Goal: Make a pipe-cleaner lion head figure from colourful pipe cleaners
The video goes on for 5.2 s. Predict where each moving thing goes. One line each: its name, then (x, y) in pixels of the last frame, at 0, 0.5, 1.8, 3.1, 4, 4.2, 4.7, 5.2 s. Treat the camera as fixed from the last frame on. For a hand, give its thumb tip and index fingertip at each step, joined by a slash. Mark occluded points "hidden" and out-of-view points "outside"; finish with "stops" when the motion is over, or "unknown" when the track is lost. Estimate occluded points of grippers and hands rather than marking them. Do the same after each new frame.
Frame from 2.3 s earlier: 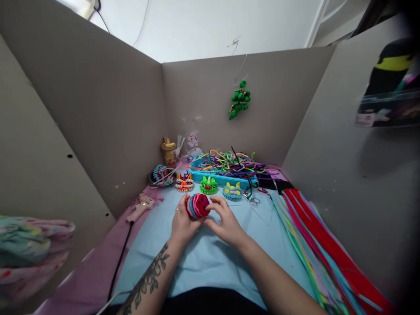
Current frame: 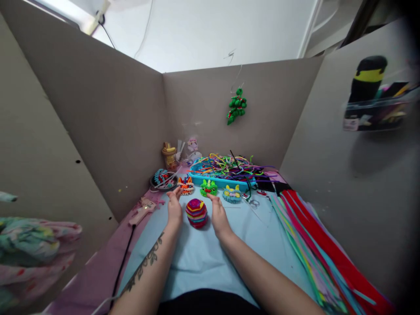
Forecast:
left hand: (170, 192)/(181, 186) (182, 198)/(190, 190) (179, 201)/(194, 199) (176, 202)/(187, 194) (176, 205)/(188, 195) (175, 195)/(182, 187) (180, 204)/(192, 196) (175, 199)/(187, 192)
right hand: (214, 197)/(205, 195) (206, 201)/(198, 197) (198, 222)/(198, 201) (197, 229)/(200, 207) (197, 232)/(199, 208) (201, 227)/(202, 210) stops

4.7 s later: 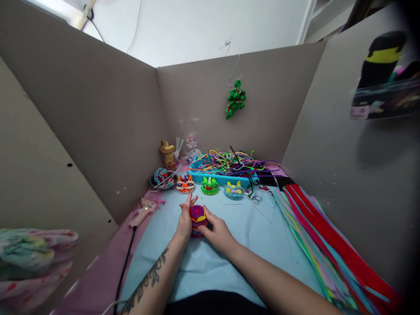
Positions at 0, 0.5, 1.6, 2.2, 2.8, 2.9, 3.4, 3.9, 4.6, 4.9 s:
multicoloured striped pipe-cleaner ball: (198, 220) (197, 218) (194, 219) (192, 220) (193, 220) (194, 221) (196, 218) (196, 215) (194, 213) (197, 214)
left hand: (181, 204)/(192, 194) (175, 199)/(187, 191) (200, 226)/(190, 203) (176, 214)/(190, 208) (178, 211)/(191, 202) (178, 212)/(191, 202) (181, 210)/(194, 207) (182, 211)/(194, 205) (188, 218)/(184, 205) (192, 222)/(187, 202)
right hand: (199, 228)/(200, 206) (200, 227)/(202, 205) (204, 228)/(201, 206) (214, 225)/(209, 218) (206, 221)/(203, 221) (207, 221)/(203, 222) (210, 216)/(205, 216) (205, 220)/(201, 219) (208, 217)/(205, 214) (208, 217)/(206, 219)

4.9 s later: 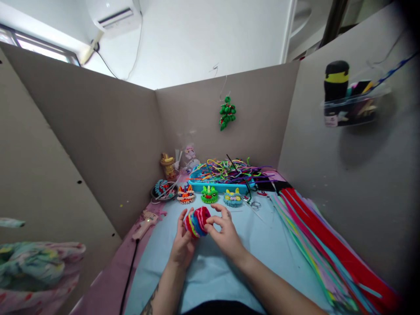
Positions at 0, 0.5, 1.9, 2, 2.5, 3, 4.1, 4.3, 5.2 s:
left hand: (192, 230)/(187, 211) (196, 230)/(188, 214) (198, 232)/(187, 215) (202, 236)/(190, 216) (193, 226)/(189, 210) (203, 234)/(192, 215) (190, 227)/(190, 211) (183, 224)/(186, 213) (192, 235)/(188, 212)
right hand: (207, 224)/(205, 227) (210, 224)/(204, 223) (211, 222)/(210, 219) (210, 222)/(209, 222) (211, 226)/(210, 228) (210, 224)/(210, 226) (209, 232)/(208, 237) (206, 235)/(204, 231) (209, 239)/(210, 206)

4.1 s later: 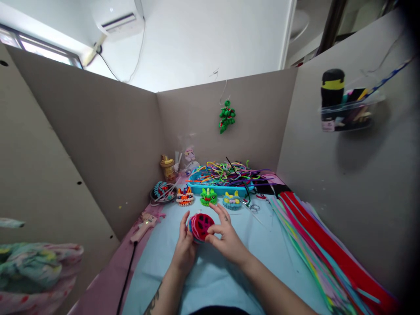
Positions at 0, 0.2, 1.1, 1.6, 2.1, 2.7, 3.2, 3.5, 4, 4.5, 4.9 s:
multicoloured striped pipe-cleaner ball: (201, 227) (196, 226) (202, 229) (201, 229) (199, 238) (205, 236) (202, 236) (204, 238) (207, 232) (227, 233) (225, 230)
red and orange pipe-cleaner lion head: (185, 197) (185, 197) (185, 197) (185, 197) (185, 197) (185, 197) (185, 197) (185, 197) (185, 197) (187, 197) (202, 202)
left hand: (189, 229)/(189, 213) (182, 226)/(185, 216) (191, 237)/(187, 215) (185, 236)/(191, 218) (182, 223)/(191, 220) (193, 225)/(200, 222) (185, 222)/(194, 216) (190, 227)/(197, 223) (196, 219)/(200, 211) (188, 188)/(186, 191) (195, 194)/(194, 196)
right hand: (208, 235)/(207, 240) (205, 238)/(202, 234) (207, 242)/(209, 208) (204, 245)/(203, 215) (199, 256)/(195, 224) (203, 249)/(202, 222) (198, 256)/(202, 220) (202, 250)/(202, 225) (208, 243)/(207, 214) (235, 246)/(223, 221) (231, 244)/(224, 217)

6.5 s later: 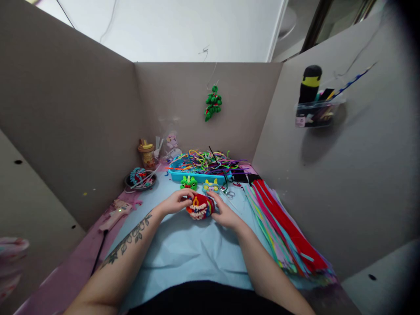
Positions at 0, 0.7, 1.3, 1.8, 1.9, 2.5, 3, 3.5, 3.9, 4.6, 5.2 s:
multicoloured striped pipe-cleaner ball: (209, 207) (205, 208) (180, 193) (190, 195) (190, 196) (181, 196) (185, 194) (182, 196) (180, 195) (183, 205) (180, 202)
red and orange pipe-cleaner lion head: (198, 207) (195, 208) (189, 193) (191, 190) (191, 189) (187, 191) (197, 190) (195, 190) (192, 191) (185, 193) (189, 198)
left hand: (193, 202)/(194, 202) (190, 210)/(194, 189) (185, 197)/(182, 187) (182, 197)/(183, 186) (184, 200)/(184, 186) (189, 203)/(178, 184) (181, 193)/(181, 185) (182, 195)/(180, 184) (179, 192)/(178, 185) (174, 188)/(188, 190) (180, 190)/(188, 189)
right hand: (214, 214)/(206, 193) (212, 218)/(201, 198) (194, 208)/(194, 183) (194, 198)/(196, 183) (194, 196)/(196, 184) (192, 199)/(197, 180) (194, 193)/(199, 183) (192, 193)/(199, 181) (189, 196)/(196, 181) (196, 193)/(199, 178) (192, 198)/(194, 188)

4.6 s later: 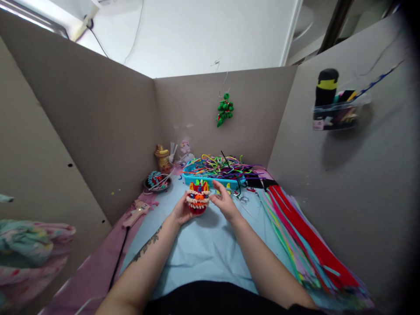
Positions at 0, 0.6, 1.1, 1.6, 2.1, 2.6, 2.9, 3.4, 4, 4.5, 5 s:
multicoloured striped pipe-cleaner ball: (196, 207) (194, 204) (199, 201) stops
red and orange pipe-cleaner lion head: (198, 195) (202, 200) (209, 195) (210, 195) (206, 194) (214, 193) (216, 194) (215, 194) (213, 196) (214, 196) (205, 190)
left hand: (188, 191)/(202, 193) (193, 192)/(201, 192) (195, 198)/(198, 192) (198, 197)/(200, 194) (194, 193)/(206, 196) (206, 203)/(197, 191) (210, 209)/(199, 194) (203, 205)/(197, 190) (202, 202)/(201, 193) (206, 206)/(200, 192) (194, 193)/(199, 190)
right hand: (209, 196)/(212, 181) (206, 200)/(207, 191) (217, 188)/(217, 186) (215, 189)/(216, 187) (225, 187)/(223, 176) (213, 190)/(215, 185) (217, 191)/(218, 187) (215, 194)/(217, 186) (210, 201)/(211, 190) (213, 194)/(212, 187) (221, 189)/(222, 179)

